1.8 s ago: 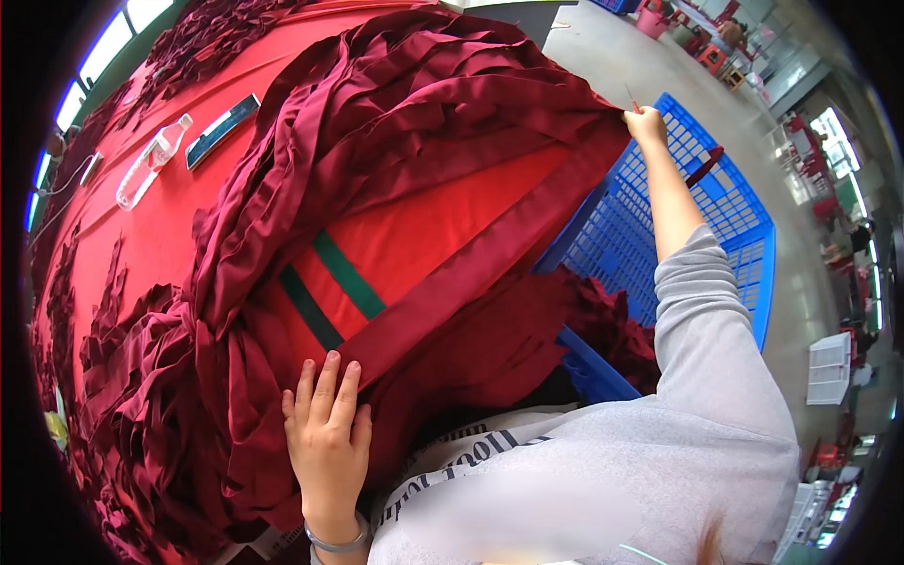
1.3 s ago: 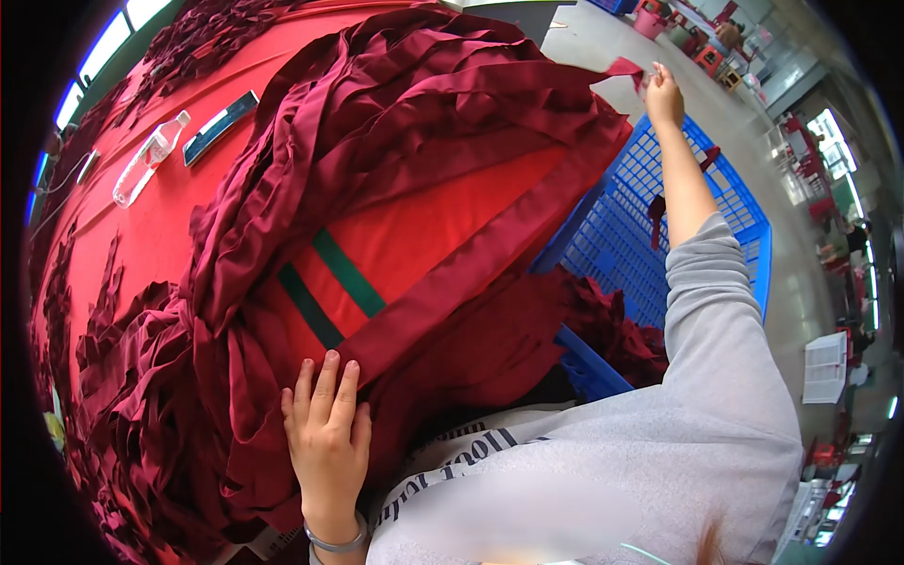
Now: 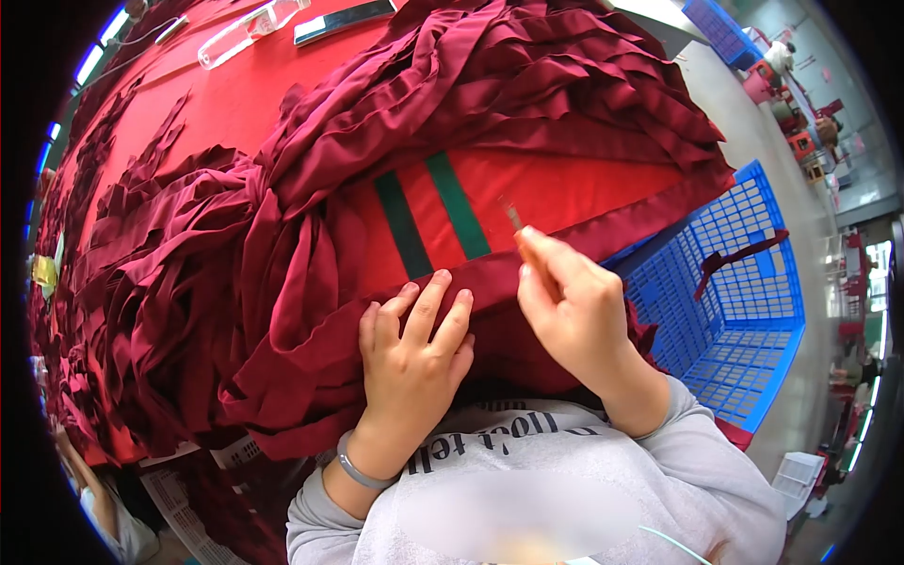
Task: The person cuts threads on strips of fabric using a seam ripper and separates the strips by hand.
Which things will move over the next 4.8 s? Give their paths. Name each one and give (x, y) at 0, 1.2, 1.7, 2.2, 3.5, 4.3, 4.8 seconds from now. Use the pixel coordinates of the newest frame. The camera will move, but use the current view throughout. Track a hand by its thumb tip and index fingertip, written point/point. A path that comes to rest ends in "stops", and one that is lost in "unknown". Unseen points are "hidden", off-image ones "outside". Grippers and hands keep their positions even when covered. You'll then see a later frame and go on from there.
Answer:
seam ripper with orange handle: (523, 237) (472, 292) (472, 292) (504, 270) (480, 298) (480, 298) (524, 218)
burgundy fabric strip: (492, 280) (503, 273) (506, 273) (487, 279) (508, 271) (496, 269) (499, 276)
right hand: (523, 274)/(521, 236) (491, 335)/(484, 297) (496, 332)/(482, 295) (505, 292)/(505, 259) (485, 321)/(480, 291) (487, 321)/(478, 288) (528, 250)/(519, 203)

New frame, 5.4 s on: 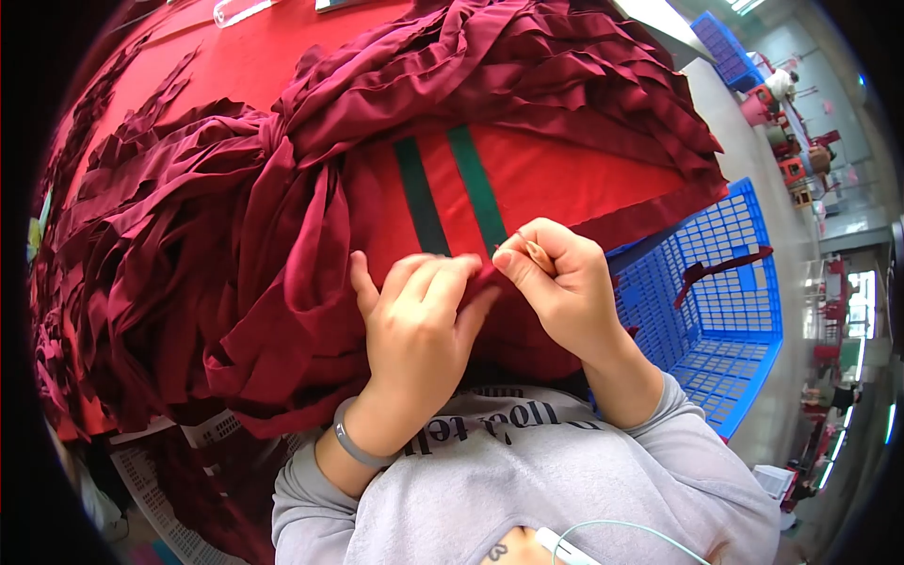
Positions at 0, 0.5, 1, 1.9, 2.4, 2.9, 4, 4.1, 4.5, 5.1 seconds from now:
seam ripper with orange handle: (537, 254) (598, 185) hidden hidden hidden (742, 185) (593, 185) (509, 238) (499, 255) (498, 252)
burgundy fabric strip: (490, 271) (517, 318) (478, 328) hidden hidden hidden hidden hidden hidden hidden
burgundy fabric strip: hidden (491, 112) (512, 104) (594, 248) (567, 253) (555, 224) (520, 232) (535, 225) (522, 229) (521, 228)
left hand: (486, 292)/(465, 258) (483, 358)/(466, 336) (175, 355)/(162, 325) (390, 293)/(358, 301) (320, 287)/(300, 311) (283, 300)/(269, 260) (480, 306)/(478, 249) (476, 302)/(477, 246) (465, 295)/(475, 247) (463, 296)/(476, 249)
right hand: (493, 254)/(510, 271) (565, 177)/(560, 194) (629, 130)/(629, 118) (783, 191)/(787, 182) (720, 180)/(719, 172) (736, 176)/(736, 177) (603, 219)/(601, 171) (533, 281)/(520, 237) (519, 298)/(508, 263) (518, 296)/(508, 266)

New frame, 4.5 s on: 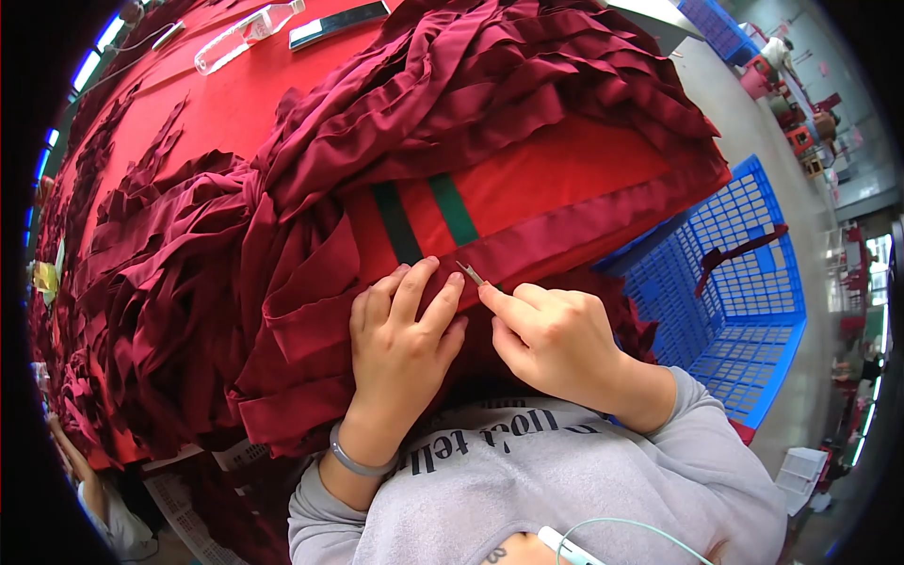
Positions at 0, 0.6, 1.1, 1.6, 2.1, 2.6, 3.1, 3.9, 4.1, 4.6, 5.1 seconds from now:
seam ripper with orange handle: (479, 281) (478, 279) (476, 280) (472, 278) (466, 274) (459, 284) (458, 287) (471, 250) (470, 284) stops
right hand: (502, 321)/(487, 289) (501, 319)/(488, 291) (499, 321)/(486, 293) (495, 316)/(482, 285) (491, 313)/(473, 278) (480, 326)/(469, 295) (479, 329)/(467, 298) (491, 294)/(480, 259) (494, 321)/(479, 294) (496, 323)/(481, 293) (495, 313)/(480, 282)

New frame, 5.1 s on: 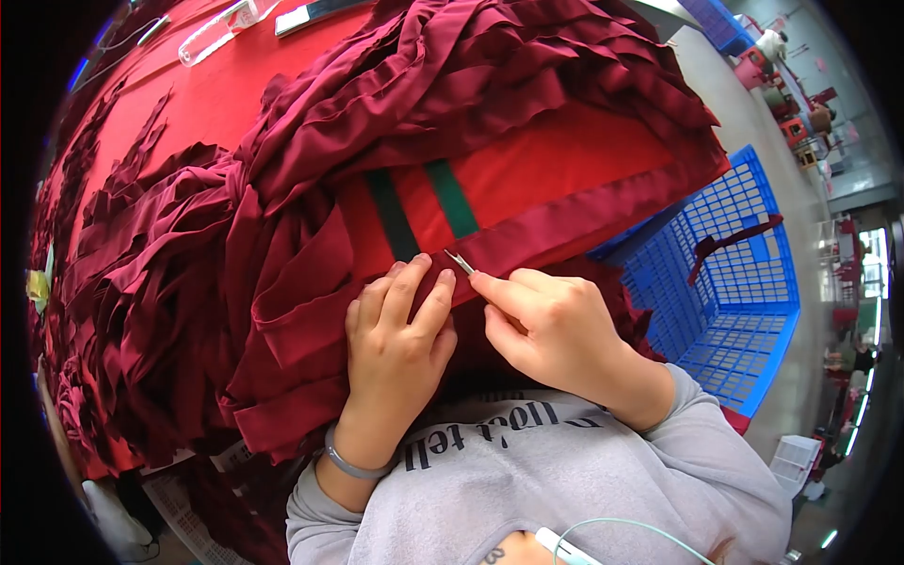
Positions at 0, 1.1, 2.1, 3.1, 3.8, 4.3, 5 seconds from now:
seam ripper with orange handle: (469, 270) (425, 253) (755, 468) (527, 249) (705, 175) (741, 161) (743, 157)
burgundy fabric strip: (499, 243) (435, 267) (480, 348) hidden hidden hidden hidden
burgundy fabric strip: hidden hidden hidden (467, 158) (551, 253) (552, 245) (554, 246)
left hand: (437, 321)/(448, 273) (436, 321)/(438, 277) (141, 408)/(134, 376) (425, 255)/(420, 235) (342, 299)/(307, 316) (322, 328)/(312, 336) (285, 352)/(298, 338)
right hand: (496, 307)/(480, 275) (444, 257)/(453, 253) outside (504, 183)/(479, 207) (779, 172)/(770, 154) (723, 157)/(722, 165) (742, 143)/(747, 138)

